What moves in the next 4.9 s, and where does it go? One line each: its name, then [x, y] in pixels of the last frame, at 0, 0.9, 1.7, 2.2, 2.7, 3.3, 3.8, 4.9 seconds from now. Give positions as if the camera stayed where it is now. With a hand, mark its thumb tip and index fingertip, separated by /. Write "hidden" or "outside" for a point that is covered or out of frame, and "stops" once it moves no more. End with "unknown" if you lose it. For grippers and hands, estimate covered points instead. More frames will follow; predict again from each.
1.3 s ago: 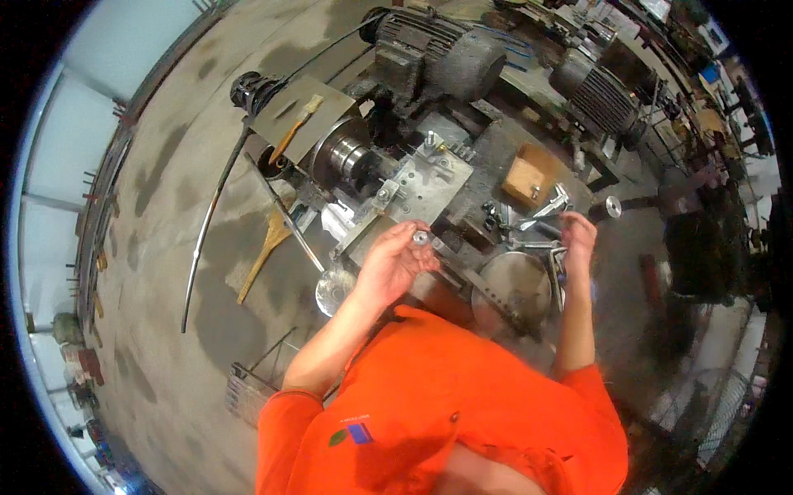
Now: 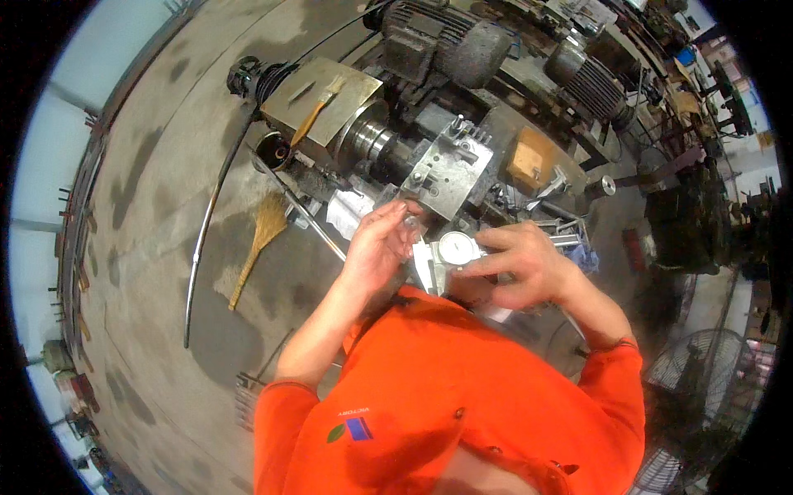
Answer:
small round metal part: [410, 223] [417, 235] [423, 227] [424, 220] [442, 211] [472, 193] [457, 200] hidden
dial caliper: [468, 250] [468, 256] [475, 252] [475, 248] [490, 239] [514, 225] [527, 228] hidden
left hand: [398, 205]/[414, 211] [406, 220]/[421, 227] [416, 220]/[428, 209] [420, 217]/[429, 206] [435, 203]/[445, 198] [462, 177]/[477, 186] [453, 191]/[457, 191] [301, 309]/[307, 307]
right hand: [495, 285]/[466, 273] [495, 291]/[466, 278] [492, 284]/[477, 274] [488, 279]/[478, 267] [504, 270]/[491, 256] [526, 255]/[517, 241] [546, 257]/[530, 240] [536, 150]/[545, 156]

